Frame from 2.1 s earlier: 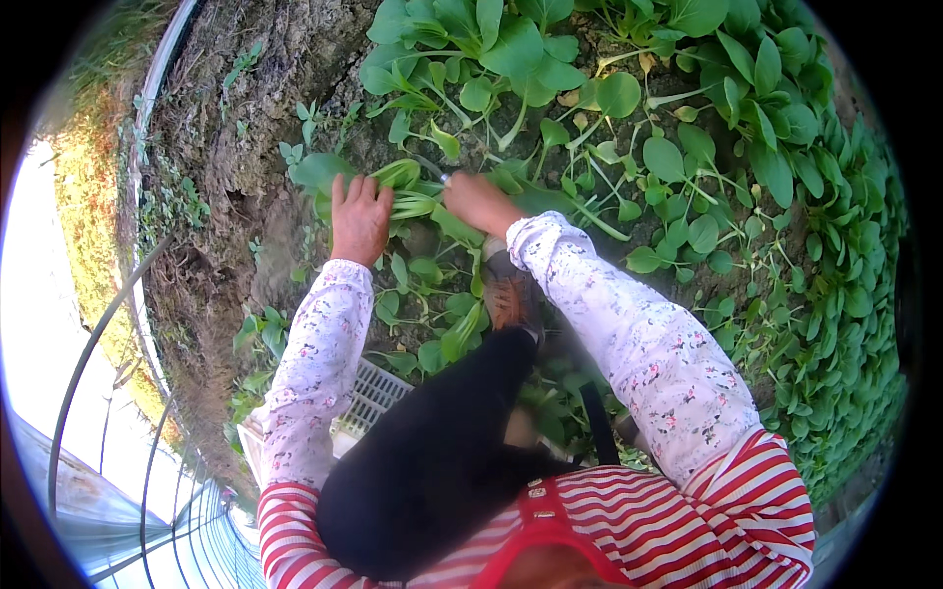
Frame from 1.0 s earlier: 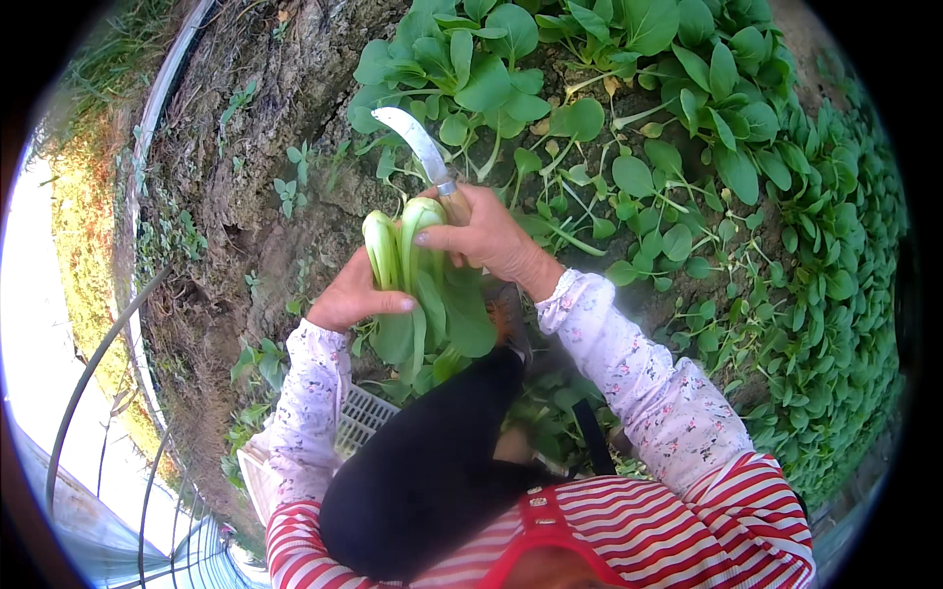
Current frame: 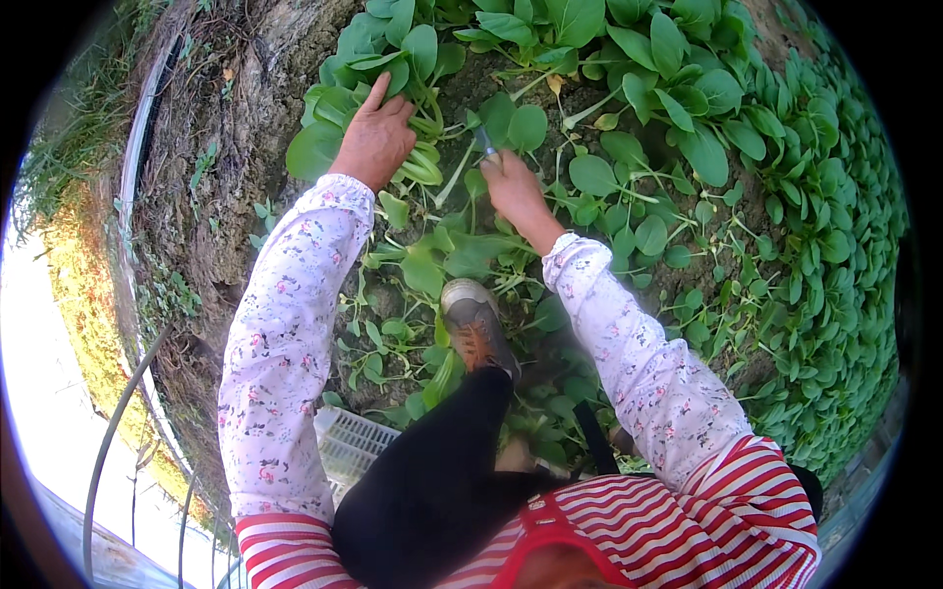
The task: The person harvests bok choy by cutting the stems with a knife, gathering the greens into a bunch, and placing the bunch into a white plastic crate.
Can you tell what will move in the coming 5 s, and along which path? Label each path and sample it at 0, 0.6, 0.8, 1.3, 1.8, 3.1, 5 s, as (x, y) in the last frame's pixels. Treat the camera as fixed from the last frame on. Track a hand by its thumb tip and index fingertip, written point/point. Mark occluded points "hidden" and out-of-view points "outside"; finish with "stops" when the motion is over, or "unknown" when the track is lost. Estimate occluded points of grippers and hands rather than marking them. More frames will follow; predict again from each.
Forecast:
curved knife with wooden handle: (486, 146) (480, 166) (467, 116) (448, 118) (443, 130) (435, 165) (591, 104)
bunch of bok choy: (380, 155) (375, 147) (372, 137) (353, 141) (355, 139) (352, 154) (459, 155)
left hand: (394, 141)/(393, 142) (376, 140)/(383, 135) (378, 124)/(380, 124) (353, 133)/(356, 133) (354, 145)/(357, 144) (347, 177)/(355, 168) (468, 148)/(485, 136)
right hand: (481, 165)/(489, 168) (480, 185)/(490, 185) (466, 137)/(477, 138) (448, 130)/(458, 130) (444, 146)/(454, 147) (442, 174)/(454, 170) (582, 123)/(594, 122)

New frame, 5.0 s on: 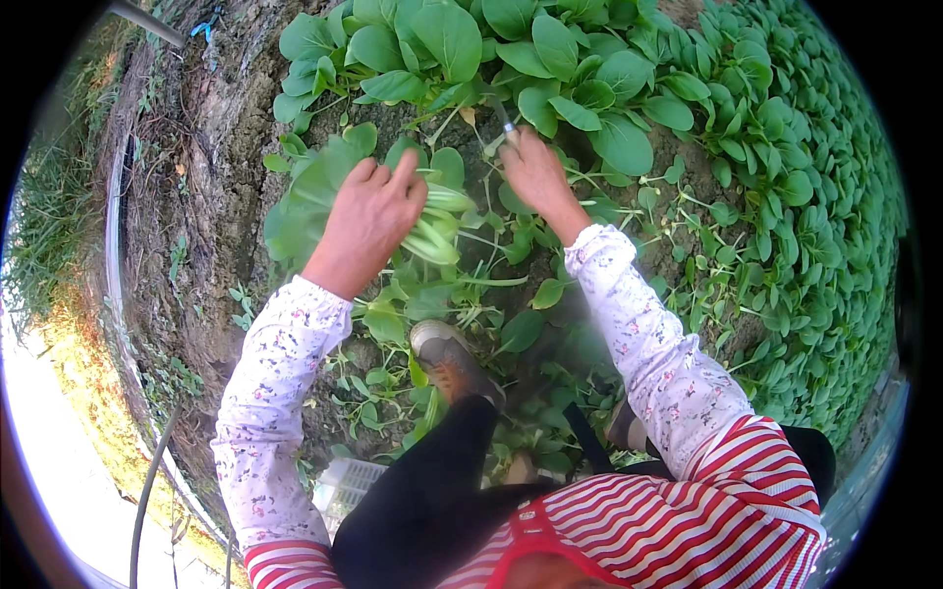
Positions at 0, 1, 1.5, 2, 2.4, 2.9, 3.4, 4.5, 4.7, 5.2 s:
curved knife with wooden handle: (507, 125) (482, 134) (452, 154) (452, 99) (436, 106) (451, 125) (438, 78) (452, 95) (462, 87) (424, 85)
bunch of bok choy: (386, 214) (368, 132) (363, 143) (362, 227) (321, 230) (358, 184) (362, 108) (353, 117) (339, 139) (338, 204)
left hand: (394, 204)/(405, 191) (366, 145)/(380, 127) (360, 155)/(378, 132) (355, 269)/(366, 200) (308, 252)/(313, 188) (354, 209)/(352, 150) (361, 96)/(363, 99) (345, 120)/(358, 102) (326, 141)/(339, 114) (332, 225)/(342, 192)
right hand: (500, 148)/(515, 141) (481, 159)/(485, 162) (457, 173)/(464, 177) (430, 161)/(428, 119) (415, 163)/(419, 153) (443, 156)/(467, 156) (441, 95)/(449, 88) (453, 117)/(460, 117) (460, 108)/(469, 105) (413, 130)/(418, 121)

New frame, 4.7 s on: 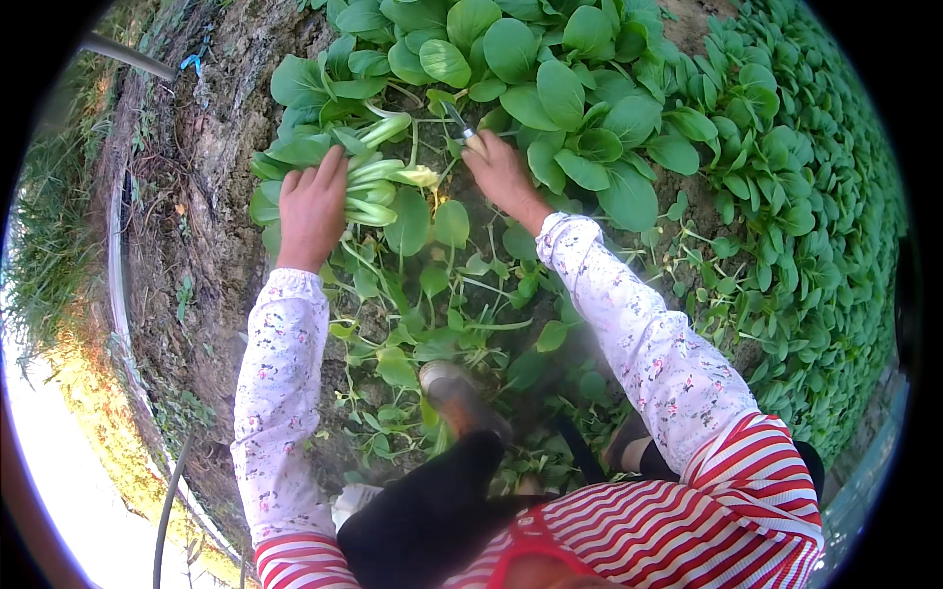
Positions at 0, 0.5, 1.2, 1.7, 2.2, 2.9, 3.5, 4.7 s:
curved knife with wooden handle: (464, 128) (427, 139) (440, 125) (407, 158) (396, 191) (429, 166) (402, 121) (373, 144)
bunch of bok choy: (342, 188) (346, 265) (346, 322) (351, 294) (360, 300) (341, 292) (326, 153) (298, 160)
left hand: (329, 191)/(340, 162) (341, 283)/(349, 252) (331, 347)/(340, 282) (344, 322)/(339, 263) (349, 325)/(358, 256) (310, 285)/(340, 251) (321, 153)/(327, 149) (294, 166)/(299, 163)
right hand: (463, 152)/(472, 147) (417, 189)/(421, 176) (408, 185)/(409, 183) (393, 218)/(398, 206) (387, 251)/(389, 238) (437, 193)/(448, 161) (399, 130)/(405, 142) (377, 158)/(387, 167)

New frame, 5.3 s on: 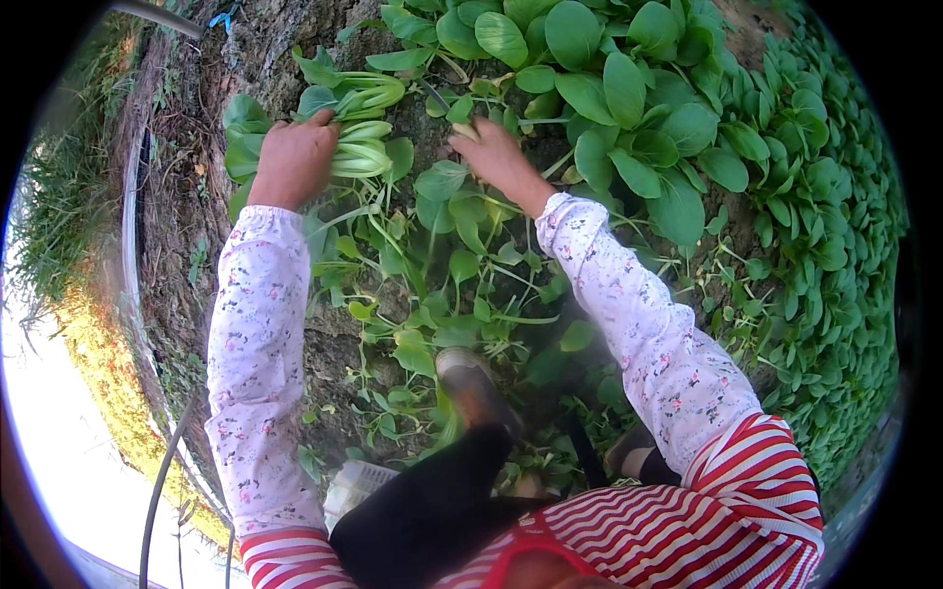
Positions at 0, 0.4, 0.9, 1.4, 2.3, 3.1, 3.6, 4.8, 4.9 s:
curved knife with wooden handle: (446, 112) (494, 161) hidden outside outside (606, 452) (574, 419) (690, 174) (690, 166)
bunch of bok choy: (324, 141) (403, 344) outside outside (400, 546) hidden hidden hidden hidden
left hand: (318, 153)/(326, 140) (383, 385)/(408, 306) outside outside (391, 551)/(388, 556) (346, 539)/(321, 545) (374, 515)/(357, 506) (668, 109)/(666, 103) (662, 108)/(660, 102)
right hand: (451, 139)/(456, 135) (456, 282)/(440, 210) outside outside (337, 573)/(318, 511) (593, 467)/(605, 455) (576, 438)/(583, 422) (686, 183)/(688, 179) (686, 181)/(688, 178)

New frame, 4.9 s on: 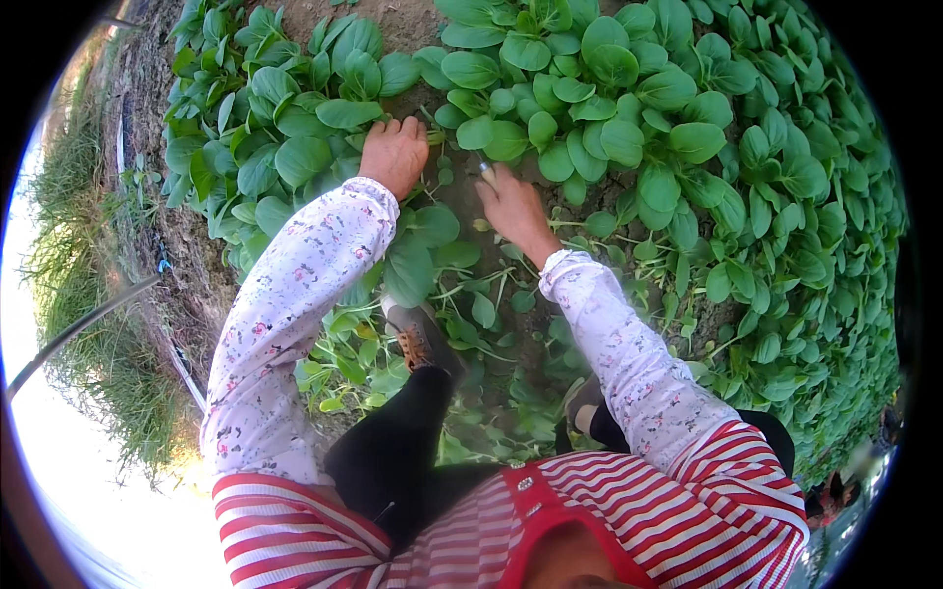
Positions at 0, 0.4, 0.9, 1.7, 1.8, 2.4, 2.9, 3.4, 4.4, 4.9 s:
curved knife with wooden handle: (480, 165) (472, 177) (470, 160) (476, 176) (476, 191) (453, 219) (428, 223) (414, 234) (405, 136) (392, 135)
bunch of bok choy: (380, 133) (387, 136) (393, 135) (407, 129) (411, 162) (378, 229) (375, 261) (357, 264) (345, 155) (330, 157)
left hand: (413, 147)/(412, 140) (411, 155)/(408, 153) (414, 149)/(411, 148) (435, 136)/(428, 125) (429, 179)/(422, 160) (390, 239)/(400, 220) (381, 278)/(381, 261) (358, 276)/(360, 241) (348, 142)/(344, 134) (330, 161)/(330, 158)
right hand: (479, 186)/(491, 173) (486, 206)/(498, 195) (479, 184)/(487, 173) (476, 205)/(489, 199) (473, 215)/(487, 210) (470, 241)/(479, 233) (442, 247)/(453, 237) (433, 254)/(441, 247) (412, 164)/(426, 159) (398, 158)/(404, 167)

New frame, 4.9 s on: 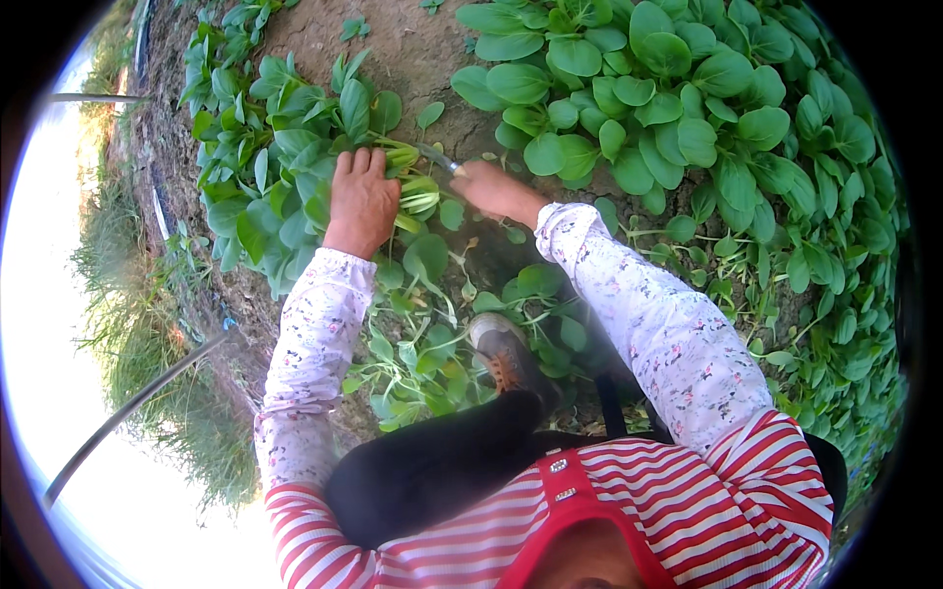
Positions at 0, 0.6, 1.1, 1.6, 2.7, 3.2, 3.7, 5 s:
curved knife with wooden handle: (443, 162) (446, 160) (444, 165) (461, 185) (522, 95) (454, 182) (580, 121) (422, 219)
bunch of bok choy: (383, 196) (386, 213) (387, 213) (387, 213) (420, 270) (454, 293) (449, 286) (366, 277)
left hand: (385, 200)/(384, 197) (381, 221)/(384, 214) (382, 230)/(387, 219) (385, 224)/(386, 212) (404, 303)/(408, 258) (467, 323)/(456, 242) (447, 309)/(443, 278) (361, 294)/(362, 274)
right hand: (455, 184)/(462, 193) (454, 181)/(462, 181) (463, 184)/(466, 184) (477, 205)/(480, 201) (482, 181)/(476, 147) (446, 254)/(437, 219) (520, 184)/(518, 186) (440, 236)/(445, 228)

